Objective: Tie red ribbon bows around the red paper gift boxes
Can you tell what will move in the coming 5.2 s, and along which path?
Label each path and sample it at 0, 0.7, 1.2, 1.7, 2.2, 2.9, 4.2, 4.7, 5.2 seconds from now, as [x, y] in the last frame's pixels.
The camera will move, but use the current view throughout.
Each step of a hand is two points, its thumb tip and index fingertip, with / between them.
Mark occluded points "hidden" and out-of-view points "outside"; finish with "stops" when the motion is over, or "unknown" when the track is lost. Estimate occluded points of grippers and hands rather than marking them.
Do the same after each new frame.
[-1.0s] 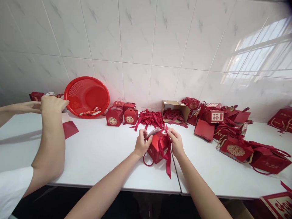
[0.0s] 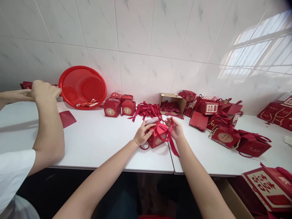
red satin ribbon: [169, 134] [168, 132] [166, 131] [156, 121] [152, 123] [151, 123] [157, 129] [156, 131] [156, 128]
left hand: [153, 130]/[155, 125] [153, 129]/[155, 125] [155, 129]/[156, 125] [150, 127]/[148, 122] [148, 120]/[149, 125] [132, 123]/[129, 123] [151, 127]/[143, 131] [142, 130]/[137, 140] [136, 116]/[135, 113]
right hand: [172, 117]/[169, 120] [166, 118]/[164, 121] [159, 116]/[160, 120] [155, 123]/[156, 127] [153, 122]/[154, 127] [170, 122]/[168, 124] [174, 127]/[183, 134] [174, 135]/[175, 139] [181, 126]/[179, 122]

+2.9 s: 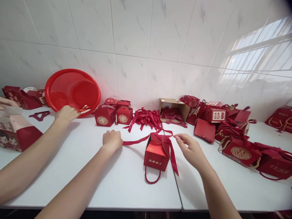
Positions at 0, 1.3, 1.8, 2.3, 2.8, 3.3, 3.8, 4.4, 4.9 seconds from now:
red satin ribbon: [151, 136] [159, 146] [157, 147] [157, 145] [168, 144] [174, 141] [168, 114] [158, 120] [157, 132]
left hand: [128, 135]/[124, 136] [151, 144]/[141, 149] [138, 148]/[132, 162] [131, 130]/[131, 125] [143, 104]/[144, 105] [156, 98]/[158, 101] [180, 104]/[170, 117] [156, 100]/[162, 123] [130, 131]/[126, 131]
right hand: [175, 137]/[172, 138] [180, 144]/[193, 153] [181, 154]/[182, 159] [191, 142]/[186, 136] [190, 119]/[189, 115] [193, 101]/[186, 105] [172, 108]/[171, 115] [176, 120]/[166, 119] [200, 132]/[195, 137]

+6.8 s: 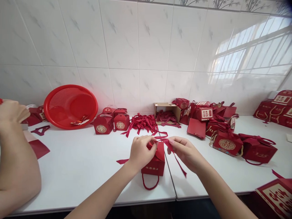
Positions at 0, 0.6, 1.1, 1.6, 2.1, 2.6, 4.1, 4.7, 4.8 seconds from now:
red gift box with gold emblem and rope handle: [154, 161] [154, 161] [154, 161] [154, 161] [154, 161] [154, 161] [154, 161] [165, 175] [165, 176]
red satin ribbon: [163, 141] [156, 143] [155, 148] [151, 146] [154, 146] [162, 147] [162, 147] [164, 150] [164, 150]
left hand: [156, 143]/[157, 144] [152, 141]/[152, 138] [148, 144]/[144, 154] [151, 136]/[149, 149] [155, 143]/[155, 138] [158, 145]/[159, 146] [161, 145]/[158, 146] [163, 152]/[162, 155] [162, 152]/[162, 155]
right hand: [170, 140]/[168, 146] [157, 144]/[155, 148] [155, 145]/[152, 146] [154, 148]/[151, 149] [153, 145]/[157, 154] [160, 143]/[167, 142] [162, 145]/[160, 150] [170, 153]/[166, 147] [171, 155]/[165, 152]

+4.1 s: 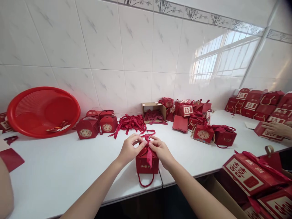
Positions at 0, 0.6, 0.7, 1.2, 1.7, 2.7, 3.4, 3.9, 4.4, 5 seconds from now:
red gift box with gold emblem and rope handle: [147, 160] [147, 165] stops
red satin ribbon: [148, 144] [150, 146] [150, 146] [151, 148] [149, 150] [147, 157] [145, 158] [144, 158] [144, 155] [148, 154]
left hand: [146, 142]/[144, 144] [148, 148]/[148, 151] [147, 148]/[148, 151] [147, 148]/[147, 151] [147, 150]/[149, 149] [144, 146]/[143, 147] [144, 159]/[140, 159] [146, 151]/[143, 155] [147, 148]/[142, 150] [148, 152]/[143, 153]
right hand: [147, 142]/[146, 147] [155, 149]/[152, 144] [156, 150]/[151, 148] [151, 155]/[159, 159] [154, 149]/[148, 149] [153, 156]/[141, 158] [152, 157]/[142, 162] [153, 156]/[142, 162] [153, 154]/[143, 159] [156, 149]/[156, 149]

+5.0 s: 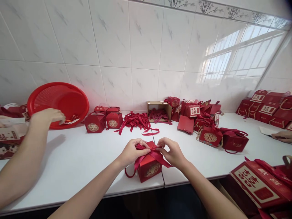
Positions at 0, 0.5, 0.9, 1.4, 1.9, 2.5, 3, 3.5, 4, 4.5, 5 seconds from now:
red gift box with gold emblem and rope handle: [149, 164] [149, 164] [149, 164] [150, 164] [149, 165] [149, 164] [149, 162] [211, 113] [208, 111] [209, 116] [209, 116]
red satin ribbon: [151, 151] [151, 149] [151, 151] [151, 153] [151, 152] [148, 152] [148, 152] [213, 106] [209, 104] [208, 108] [208, 108]
red satin ribbon: [155, 132] [155, 132] [155, 132] [155, 132] [155, 132] [155, 132] [155, 132] [155, 132] [155, 132] [155, 132] [147, 135]
left hand: [151, 150]/[146, 151] [151, 146]/[144, 150] [152, 149]/[147, 152] [152, 151]/[145, 153] [152, 151]/[142, 152] [127, 136]/[128, 136] [132, 147]/[130, 141] [133, 147]/[131, 142] [133, 147]/[131, 143] [134, 147]/[133, 144] [129, 136]/[128, 134]
right hand: [159, 147]/[159, 147] [158, 145]/[159, 143] [158, 145]/[162, 146] [160, 147]/[164, 148] [160, 147]/[165, 148] [165, 187]/[159, 144] [154, 176]/[159, 138] [201, 117]/[224, 110] [202, 118]/[216, 115] [153, 135]/[156, 128] [151, 138]/[149, 139]

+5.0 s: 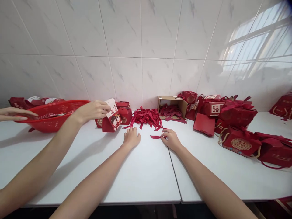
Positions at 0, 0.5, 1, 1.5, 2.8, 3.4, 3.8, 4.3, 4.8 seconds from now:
red satin ribbon: [160, 137] [172, 132] [166, 123] stops
red and white gift box with cartoon couple: [111, 118] [113, 117] [142, 127] [152, 143] [159, 148] [160, 145] stops
left hand: [138, 134]/[137, 131] [121, 122]/[109, 114] [146, 131]/[145, 128] [149, 131]/[146, 129] [157, 129]/[156, 129] stops
right hand: [162, 137]/[160, 138] [174, 129]/[176, 131] [156, 133]/[156, 125] [164, 127]/[166, 126] [177, 116]/[175, 115] [164, 112]/[163, 106] [162, 113]/[162, 111] [168, 110]/[166, 107] [171, 115]/[172, 114]

